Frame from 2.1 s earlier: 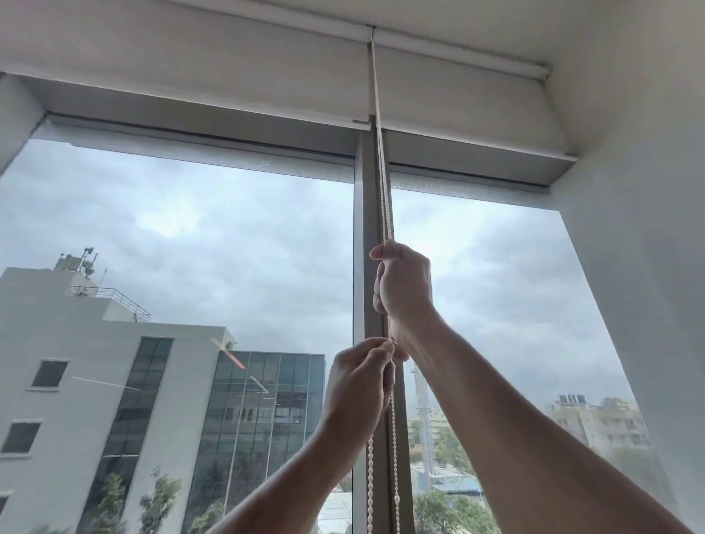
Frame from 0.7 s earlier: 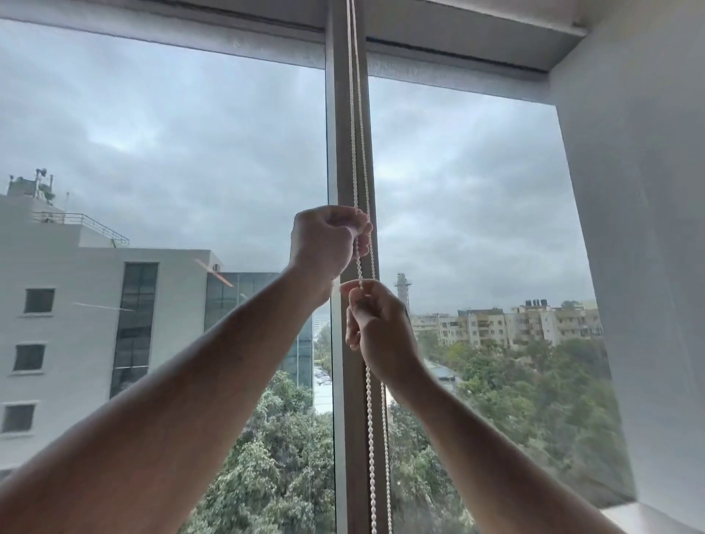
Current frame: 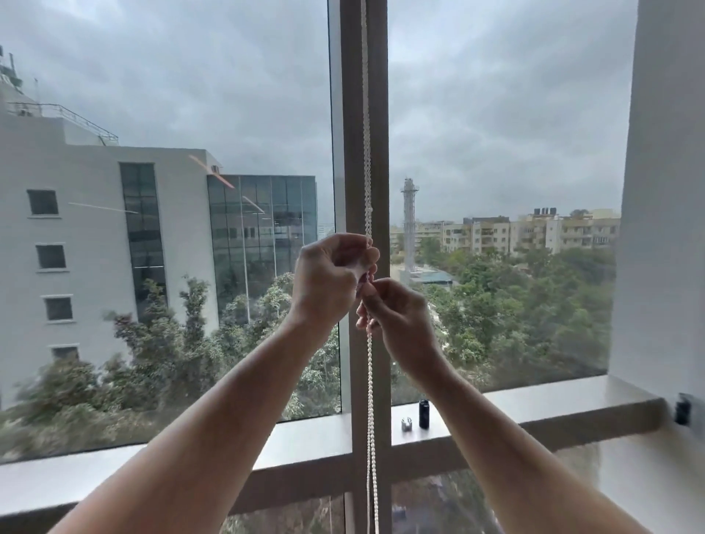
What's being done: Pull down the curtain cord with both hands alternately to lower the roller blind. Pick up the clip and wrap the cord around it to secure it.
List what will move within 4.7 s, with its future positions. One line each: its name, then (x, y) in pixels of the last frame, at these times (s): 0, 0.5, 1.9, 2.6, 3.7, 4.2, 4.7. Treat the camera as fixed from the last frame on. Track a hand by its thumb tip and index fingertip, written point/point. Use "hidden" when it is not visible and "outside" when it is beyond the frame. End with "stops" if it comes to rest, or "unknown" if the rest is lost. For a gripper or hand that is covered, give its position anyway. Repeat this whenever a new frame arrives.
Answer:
white beaded blind cord: (368, 277) (369, 369) (374, 459) (383, 461) (380, 476) (381, 472) (383, 469)
black cord weight: (424, 414) hidden (425, 417) (395, 490) (383, 511) (384, 512) (384, 506)
left hand: (375, 258)/(371, 245) (380, 390)/(377, 386) outside (391, 515)/(390, 480) (387, 531)/(384, 483) (389, 531)/(387, 488) (390, 525)/(386, 485)
right hand: (361, 288)/(357, 302) (412, 402)/(406, 418) (418, 418)/(424, 413) (390, 503)/(388, 483) (377, 533)/(381, 503) outside/(385, 515) (396, 521)/(393, 508)

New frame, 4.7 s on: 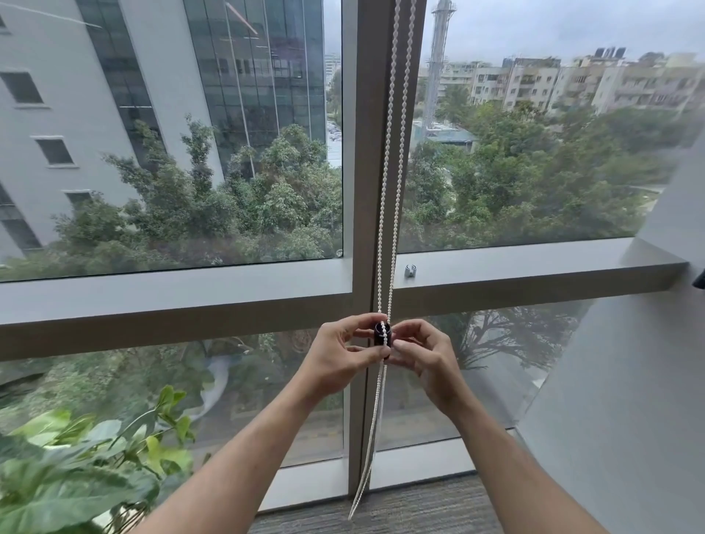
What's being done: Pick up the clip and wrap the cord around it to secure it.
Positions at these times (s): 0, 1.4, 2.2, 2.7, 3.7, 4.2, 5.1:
white beaded blind cord: (384, 303) (370, 290) (380, 298) (374, 287) (376, 287) (374, 287) (377, 301)
black cord weight: (382, 334) (367, 326) (372, 332) (375, 335) (372, 344) (370, 346) (371, 358)
small clear plastic clip: (410, 272) (413, 279) (398, 316) (378, 321) (373, 325) (371, 326) (369, 339)
left hand: (387, 350)/(386, 317) (372, 341)/(371, 308) (377, 345)/(378, 313) (382, 346)/(386, 316) (379, 351)/(384, 331) (379, 352)/(381, 329) (372, 370)/(379, 337)
right hand: (393, 346)/(391, 337) (406, 280)/(414, 275) (391, 326)/(389, 306) (390, 320)/(371, 312) (389, 321)/(365, 315) (382, 327)/(364, 313) (374, 356)/(362, 338)

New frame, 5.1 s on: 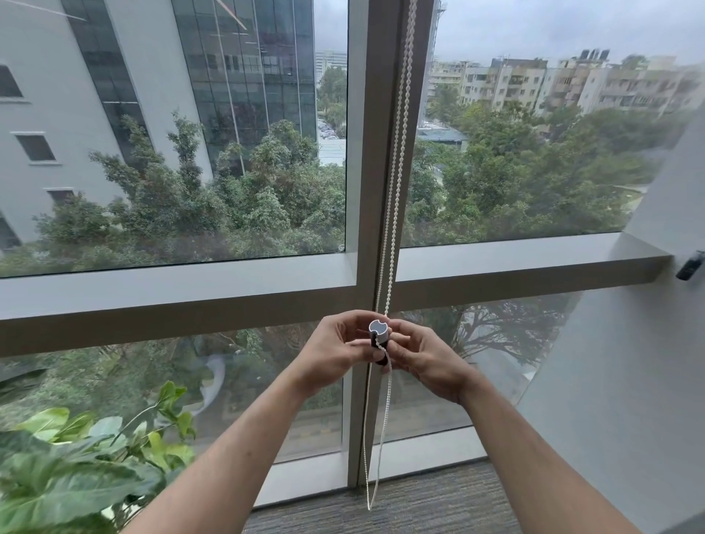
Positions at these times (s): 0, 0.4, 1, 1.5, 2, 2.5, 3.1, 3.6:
white beaded blind cord: (386, 292) (379, 298) (360, 324) (364, 371) (374, 400) (381, 434) (373, 465) (372, 457)
black cord weight: (380, 346) (378, 345) (387, 405) (388, 454) (401, 501) (395, 513) outside outside
small clear plastic clip: (378, 328) (364, 338) (365, 399) (373, 445) (391, 491) (390, 506) (377, 533) (369, 532)
left hand: (382, 357)/(389, 326) (372, 348)/(378, 327) (360, 368)/(359, 355) (364, 418)/(363, 412) (377, 442)/(378, 439) (385, 465)/(387, 463) (376, 487)/(378, 484) (372, 497)/(373, 493)
right hand: (383, 344)/(370, 328) (378, 356)/(372, 336) (376, 415)/(371, 399) (378, 467)/(378, 448) (393, 514)/(390, 496) (389, 523)/(389, 511) outside/(380, 529) outside/(374, 521)

